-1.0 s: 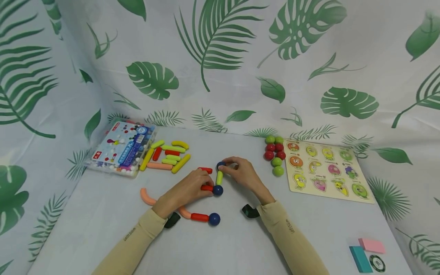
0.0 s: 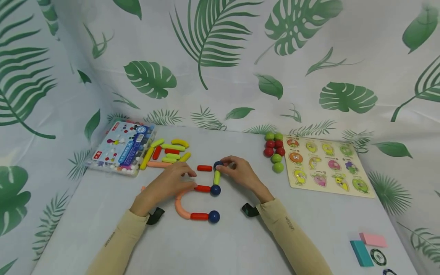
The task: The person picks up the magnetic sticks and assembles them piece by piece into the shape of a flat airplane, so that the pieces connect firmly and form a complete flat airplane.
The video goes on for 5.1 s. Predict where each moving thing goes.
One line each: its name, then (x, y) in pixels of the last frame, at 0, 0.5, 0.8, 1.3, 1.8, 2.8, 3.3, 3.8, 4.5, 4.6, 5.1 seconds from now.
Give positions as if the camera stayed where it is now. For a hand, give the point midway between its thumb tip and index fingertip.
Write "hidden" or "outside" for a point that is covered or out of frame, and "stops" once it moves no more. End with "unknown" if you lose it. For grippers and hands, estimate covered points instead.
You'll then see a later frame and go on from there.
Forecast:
curved pink magnetic stick: (143, 189) (148, 198) (151, 199) (160, 193) (221, 184) (235, 193) (234, 193) (242, 176) (239, 160) (236, 160) (231, 161)
left hand: (204, 182) (157, 190) (158, 198) (166, 194) (224, 186) (230, 190) (222, 192) (219, 191) stops
right hand: (227, 165) (231, 164) (232, 164) (241, 166) (247, 165) (250, 173) (244, 196) (252, 176) (248, 161) (245, 161) (240, 162)

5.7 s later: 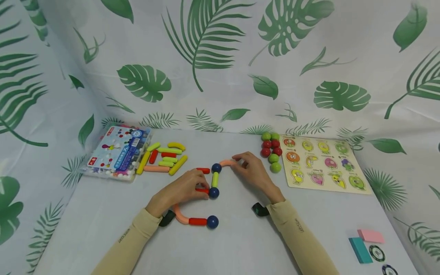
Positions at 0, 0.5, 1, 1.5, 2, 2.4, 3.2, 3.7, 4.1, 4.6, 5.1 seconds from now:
green magnetic ball: (275, 167) (276, 167) (277, 167) (276, 168) (258, 172) (247, 173) (241, 172) stops
long yellow magnetic stick: (178, 165) (178, 165) (178, 165) (178, 165) (178, 165) (178, 165) (178, 165) (178, 165) (180, 163) (182, 161) (231, 182)
left hand: (216, 194) (216, 194) (216, 194) (220, 170) (230, 164) (232, 166) (231, 165) (230, 162) (199, 158) (191, 163) (239, 183)
right hand: (240, 162) (265, 161) (281, 164) (281, 168) (265, 172) (254, 173) (247, 171) (248, 171) (248, 172) (248, 171) (254, 172)

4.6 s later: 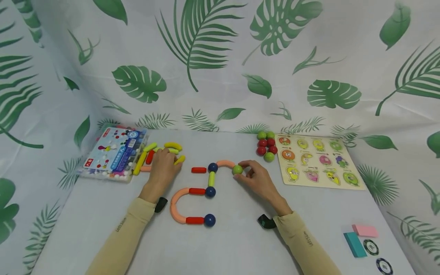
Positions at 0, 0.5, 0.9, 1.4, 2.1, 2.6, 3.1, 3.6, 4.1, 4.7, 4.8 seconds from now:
long yellow magnetic stick: (179, 160) (227, 180) (241, 200) (235, 201) (235, 201) (243, 188) (238, 187) stops
left hand: (187, 163) (235, 181) (247, 201) (226, 188) (208, 193) (208, 193) (208, 193) (208, 193) (204, 171) (214, 170) (214, 170)
right hand: (244, 170) (250, 171) (251, 170) (254, 171) (241, 201) (250, 188) (246, 185) stops

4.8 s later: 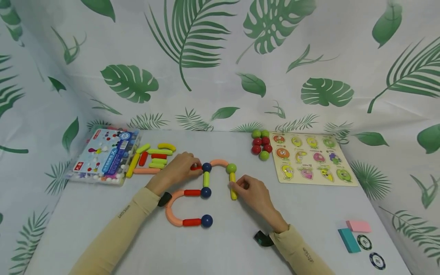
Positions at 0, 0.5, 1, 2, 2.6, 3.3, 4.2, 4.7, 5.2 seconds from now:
short red magnetic stick: (197, 167) (183, 164) (180, 164) (175, 165) stops
green magnetic ball: (264, 156) (264, 156) (264, 156) (264, 155) (256, 176) (238, 205) stops
left hand: (209, 170) (195, 166) (201, 180) (201, 195) (203, 192) (205, 192) (233, 202) (239, 207) (242, 205)
right hand: (241, 185) (240, 186) (241, 186) (271, 154) (263, 176) (245, 205) (245, 200) (241, 184) (241, 185)

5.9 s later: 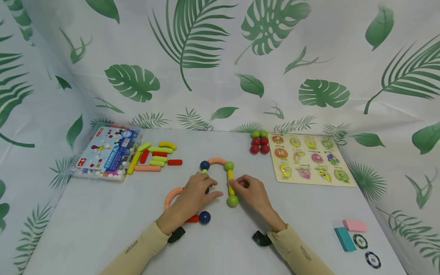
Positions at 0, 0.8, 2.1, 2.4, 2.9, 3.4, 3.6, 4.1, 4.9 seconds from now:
magnetic stick and ball assembly: (191, 189) (192, 185) (198, 183) (188, 183) (188, 182) (202, 184) (204, 185) (204, 184) (190, 181)
long yellow magnetic stick: (230, 183) (223, 168) stops
short red magnetic stick: (175, 162) (175, 162) (198, 176) (216, 189) (218, 190) (210, 173) stops
green magnetic ball: (232, 201) (228, 194) (227, 190) (228, 190) (230, 190) (229, 189) (229, 187) (227, 186) (227, 184)
left hand: (227, 191) (199, 186) (205, 179) (223, 190) (224, 191) (218, 189) (219, 190) (219, 185) (193, 183)
right hand: (241, 184) (236, 197) (235, 193) (236, 193) (237, 193) (236, 192) (237, 191) (235, 190) (234, 187)

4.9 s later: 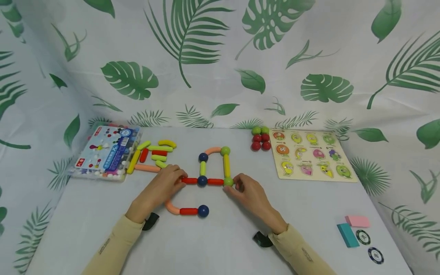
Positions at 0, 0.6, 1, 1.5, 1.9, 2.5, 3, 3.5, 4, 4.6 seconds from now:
magnetic stick and ball assembly: (191, 180) (187, 174) stops
green magnetic ball: (228, 182) (225, 175) stops
left hand: (194, 182) (188, 175) (188, 173) (192, 193) (195, 208) (194, 204) (189, 199) (165, 167) (173, 166) (174, 165)
right hand: (236, 186) (232, 178) stops

